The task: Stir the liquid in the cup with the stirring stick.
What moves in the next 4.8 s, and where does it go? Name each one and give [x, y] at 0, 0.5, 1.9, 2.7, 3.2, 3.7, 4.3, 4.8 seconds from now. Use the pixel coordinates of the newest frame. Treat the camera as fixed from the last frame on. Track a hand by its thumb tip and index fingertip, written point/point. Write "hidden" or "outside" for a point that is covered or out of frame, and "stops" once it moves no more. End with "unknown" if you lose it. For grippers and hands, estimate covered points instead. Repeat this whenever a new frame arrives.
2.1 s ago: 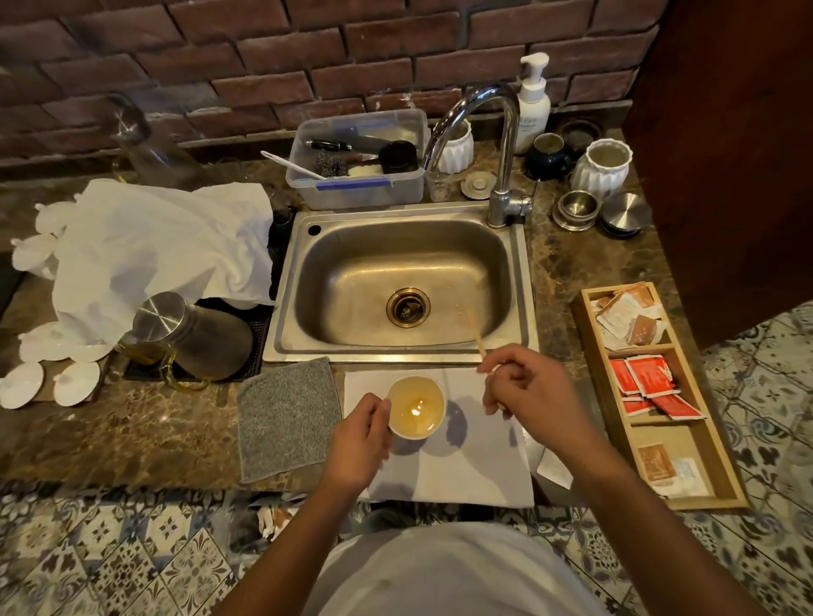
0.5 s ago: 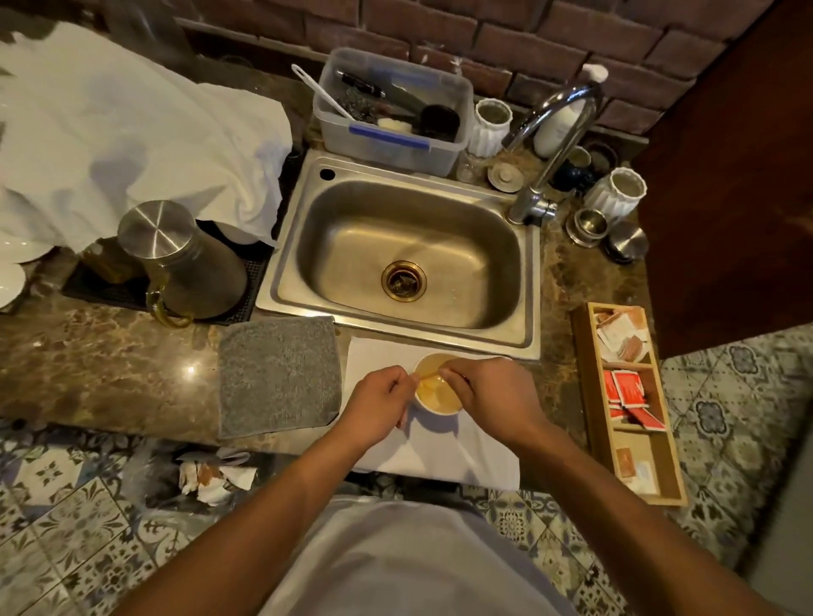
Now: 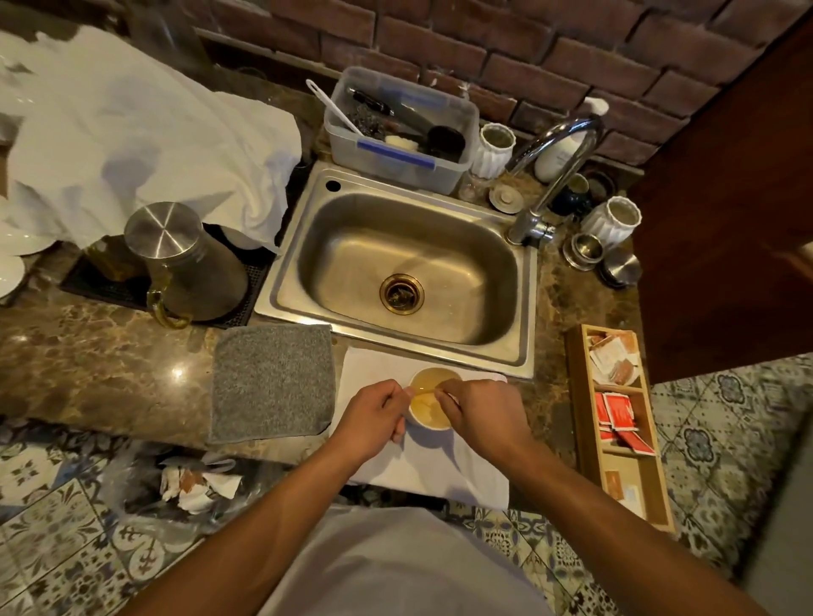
right hand: [436, 389]/[439, 388] [435, 398]/[438, 401] [432, 393]/[436, 398] [425, 400]/[432, 401] [443, 393]/[455, 399] [449, 376]/[454, 382] [428, 388]/[433, 396] [434, 382]/[438, 381]

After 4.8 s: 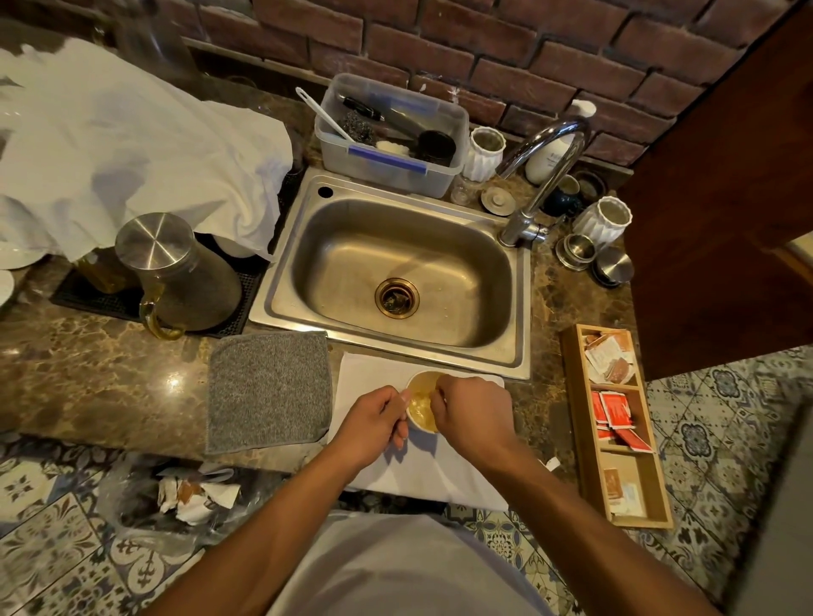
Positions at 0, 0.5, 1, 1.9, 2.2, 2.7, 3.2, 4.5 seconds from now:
wooden stirring stick: hidden hidden hidden hidden hidden [433, 402] [492, 417] [482, 416]
right hand: [430, 387]/[435, 385] [442, 398]/[452, 402] [442, 399]/[449, 402] [429, 395]/[433, 400] [441, 396]/[444, 397] [458, 391]/[458, 403] [525, 428]/[523, 454] [485, 453]/[473, 458]

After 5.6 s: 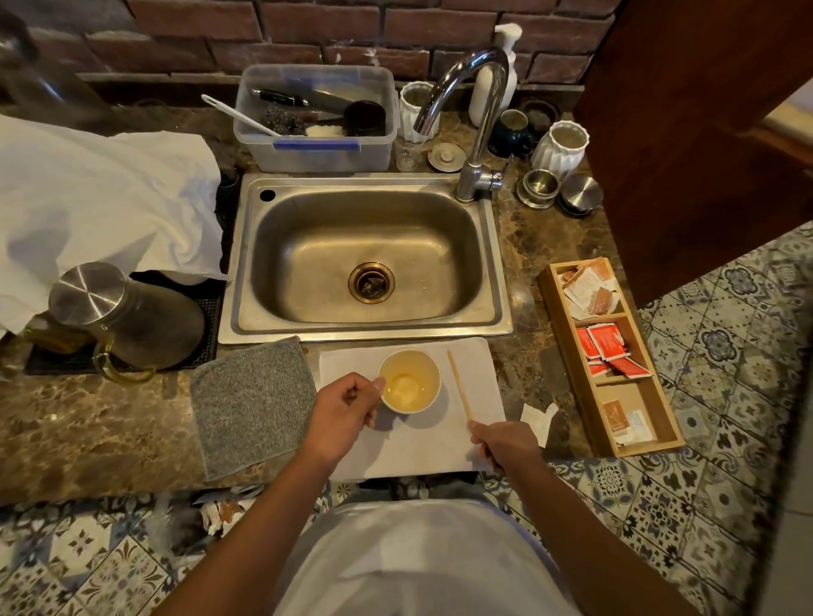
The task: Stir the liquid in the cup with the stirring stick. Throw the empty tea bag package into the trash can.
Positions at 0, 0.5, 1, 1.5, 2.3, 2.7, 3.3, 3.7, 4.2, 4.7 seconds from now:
empty white tea bag package: [535, 424] [535, 424] [535, 424] [537, 425] [534, 426] [535, 410] [475, 324] [379, 312] [290, 423] outside
torn white wrapper strip: [550, 411] [550, 411] [550, 411] [553, 411] [550, 412] [558, 401] [547, 315] [479, 308] [401, 370] [302, 530]
left hand: [379, 384]/[376, 406] [412, 337]/[410, 342] [540, 402]/[535, 376] [532, 425]/[534, 394] [525, 421]/[519, 416] [525, 407]/[515, 419] [462, 334]/[464, 350] [364, 322]/[368, 339] [290, 441]/[304, 464] outside
right hand: [470, 422]/[473, 443] [527, 409]/[524, 416] [555, 416]/[557, 399] [552, 415]/[560, 403] [555, 410]/[556, 410] [561, 390]/[562, 403] [548, 316]/[543, 345] [494, 304]/[479, 315] [412, 363]/[405, 384] [316, 517]/[318, 543]

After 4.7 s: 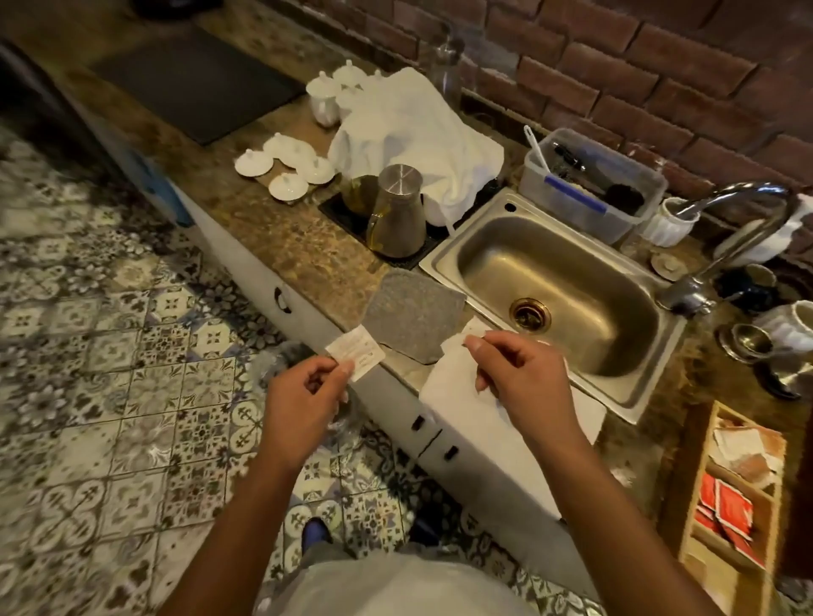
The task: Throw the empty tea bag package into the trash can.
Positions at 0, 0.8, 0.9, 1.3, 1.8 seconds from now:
empty white tea bag package: [356, 352] [198, 357] [204, 353] [234, 363] [253, 374]
torn white wrapper strip: [462, 335] [264, 334] [266, 331] [278, 339] [292, 367]
left hand: [346, 360]/[347, 385] [188, 362]/[193, 386] [194, 354]/[198, 377] [229, 366]/[234, 382] [247, 379]/[252, 386]
right hand: [474, 335]/[463, 351] [271, 332]/[269, 344] [272, 327]/[272, 342] [283, 340]/[284, 351] [296, 367]/[294, 373]

